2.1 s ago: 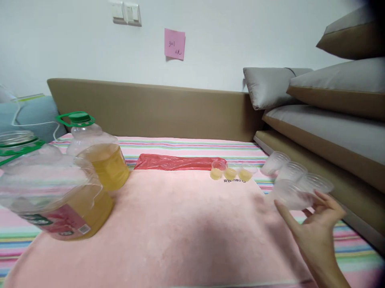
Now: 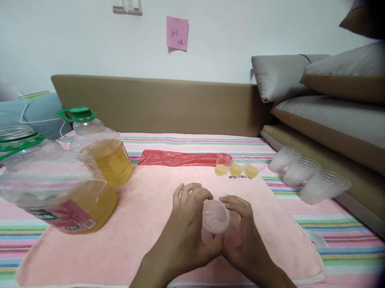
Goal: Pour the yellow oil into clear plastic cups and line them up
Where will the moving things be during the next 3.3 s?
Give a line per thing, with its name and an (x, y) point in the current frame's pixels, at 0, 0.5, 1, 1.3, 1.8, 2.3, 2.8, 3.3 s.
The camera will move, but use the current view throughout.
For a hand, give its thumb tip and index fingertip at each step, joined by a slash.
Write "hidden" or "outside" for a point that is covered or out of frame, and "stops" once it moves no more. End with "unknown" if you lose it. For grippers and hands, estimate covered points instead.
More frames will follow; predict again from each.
stack of clear plastic cups: (221, 221) (224, 221) (225, 222) (226, 223) (227, 223) (229, 223) (226, 209) (246, 199)
single clear plastic cup: (215, 217) (214, 216) (214, 217) (214, 216) (213, 216) (213, 216) (196, 204) (187, 207)
left hand: (210, 231)/(215, 203) (211, 234)/(212, 204) (211, 234)/(212, 204) (211, 235)/(210, 205) (212, 234)/(211, 203) (212, 233)/(210, 204) (198, 217)/(183, 189) (188, 214)/(186, 192)
right hand: (221, 228)/(226, 206) (223, 229)/(227, 208) (224, 229)/(227, 208) (224, 229)/(227, 209) (224, 228)/(227, 209) (224, 227)/(228, 209) (225, 220)/(236, 201) (239, 206)/(257, 187)

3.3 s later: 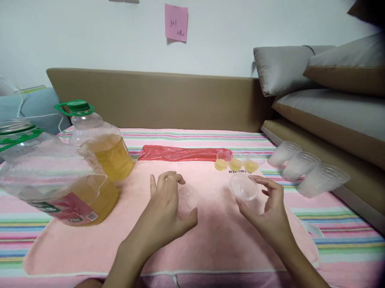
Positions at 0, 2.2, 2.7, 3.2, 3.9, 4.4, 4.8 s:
stack of clear plastic cups: (245, 191) (344, 207) (343, 206) (333, 206) stops
single clear plastic cup: (187, 200) (197, 201) stops
left hand: (188, 207)/(186, 185) (175, 177)/(168, 170) (165, 174)/(165, 169) (155, 178)/(160, 198) (182, 211)/(177, 201) (190, 214)/(182, 191) (190, 215)/(184, 192)
right hand: (238, 198)/(256, 180) (322, 204)/(383, 213) (321, 205)/(382, 213) (317, 194)/(331, 192) (208, 213)/(214, 191) (205, 213)/(210, 191) (198, 213)/(203, 187)

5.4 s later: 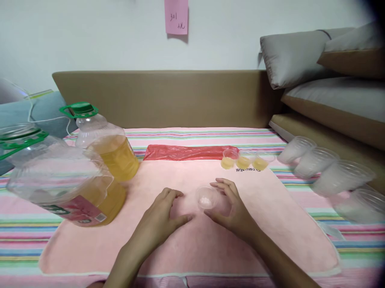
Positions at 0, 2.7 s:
right hand: (206, 209)/(210, 187) (263, 188)/(254, 190)

